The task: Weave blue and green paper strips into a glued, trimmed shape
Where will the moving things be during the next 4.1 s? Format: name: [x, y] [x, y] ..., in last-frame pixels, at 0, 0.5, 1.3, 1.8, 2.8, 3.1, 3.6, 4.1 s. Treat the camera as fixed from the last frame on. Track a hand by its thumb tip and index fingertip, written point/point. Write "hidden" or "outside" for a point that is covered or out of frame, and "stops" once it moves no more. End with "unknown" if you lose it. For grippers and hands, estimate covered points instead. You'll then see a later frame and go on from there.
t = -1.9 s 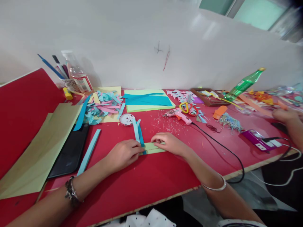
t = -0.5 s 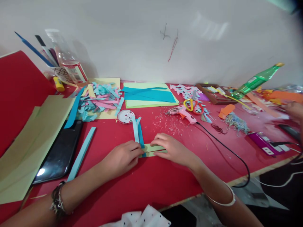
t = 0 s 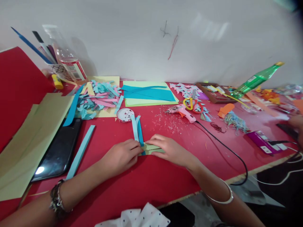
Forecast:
left hand: [135, 154]/[142, 153] [135, 154]/[141, 154] [135, 154]/[142, 153] [135, 154]/[141, 153] [140, 155]/[139, 140] [139, 154]/[139, 144] [138, 153]/[138, 148] [140, 153]/[137, 143]
right hand: [151, 153]/[144, 145] [149, 154]/[142, 145] [149, 152]/[141, 142] [155, 146]/[145, 143] [150, 157]/[145, 137] [143, 155]/[140, 142] [144, 155]/[141, 147] [143, 157]/[140, 146]

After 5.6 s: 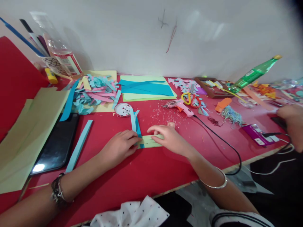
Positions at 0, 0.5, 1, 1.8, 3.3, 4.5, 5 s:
left hand: [137, 144]/[141, 141] [136, 145]/[142, 136] [137, 144]/[140, 138] [140, 132]/[138, 140] [141, 136]/[141, 133] [139, 135]/[141, 136] [141, 137]/[141, 137]
right hand: [152, 136]/[148, 134] [157, 134]/[164, 138] [146, 130]/[150, 135] [149, 148]/[146, 147] [150, 146]/[146, 141] [154, 133]/[150, 133] [148, 146]/[146, 136]

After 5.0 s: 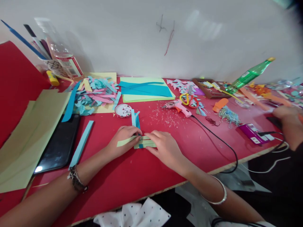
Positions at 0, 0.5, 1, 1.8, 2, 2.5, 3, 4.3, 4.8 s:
right hand: [147, 146]/[145, 135] [147, 145]/[144, 140] [146, 144]/[145, 143] [150, 134]/[142, 132] [146, 133]/[138, 131] [143, 131]/[137, 123] [150, 145]/[149, 144] [139, 136]/[143, 139] [133, 129]/[140, 133]

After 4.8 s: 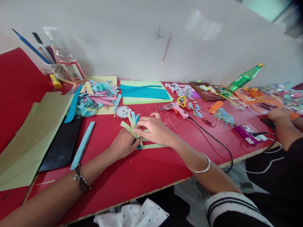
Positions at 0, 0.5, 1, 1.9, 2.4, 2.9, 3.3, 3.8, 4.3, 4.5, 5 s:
green and blue paper weave: [140, 138] hidden hidden [143, 140] [143, 139] [148, 142] stops
long folded light blue paper strip: [83, 145] [80, 149] [65, 127] [158, 135] [147, 154] [148, 161] [148, 162] [148, 162] [149, 160] [149, 159] [147, 153]
right hand: [133, 130]/[140, 133] [83, 135]/[77, 139] [83, 122]/[87, 126] [158, 136]/[156, 137] [150, 161]/[143, 160] [148, 157]/[146, 158] [149, 158]/[146, 158] [149, 159]/[145, 157] [149, 156]/[146, 157] stops

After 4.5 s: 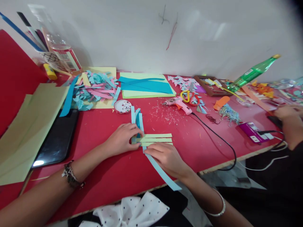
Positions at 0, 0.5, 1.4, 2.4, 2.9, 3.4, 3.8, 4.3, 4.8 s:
long folded light blue paper strip: [148, 156] [146, 150] [145, 141] [161, 158] [179, 84] [133, 104] stops
right hand: [148, 154]/[145, 154] [147, 153]/[145, 153] [147, 150]/[147, 152] [171, 174]/[170, 174] [173, 93]/[172, 90] [156, 127]/[151, 118] [158, 141]/[157, 132] [153, 132]/[150, 135] [154, 130]/[147, 128]

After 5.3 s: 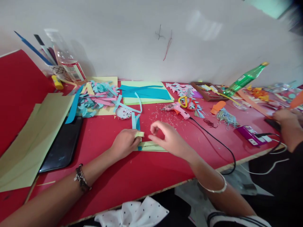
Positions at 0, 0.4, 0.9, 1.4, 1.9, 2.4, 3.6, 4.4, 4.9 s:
left hand: [140, 137]/[142, 140] [141, 135]/[143, 138] [141, 136]/[143, 139] [141, 137]/[143, 139] [140, 139]/[142, 139] [140, 141]/[142, 139] [144, 143]/[142, 147] [143, 141]/[144, 146] [142, 142]/[144, 145]
right hand: [150, 137]/[150, 135] [152, 155]/[150, 148] [151, 154]/[150, 151] [148, 157]/[148, 153] [146, 157]/[145, 145] [146, 152]/[145, 146] [142, 139]/[140, 131] [154, 144]/[154, 144] [155, 141]/[158, 146]

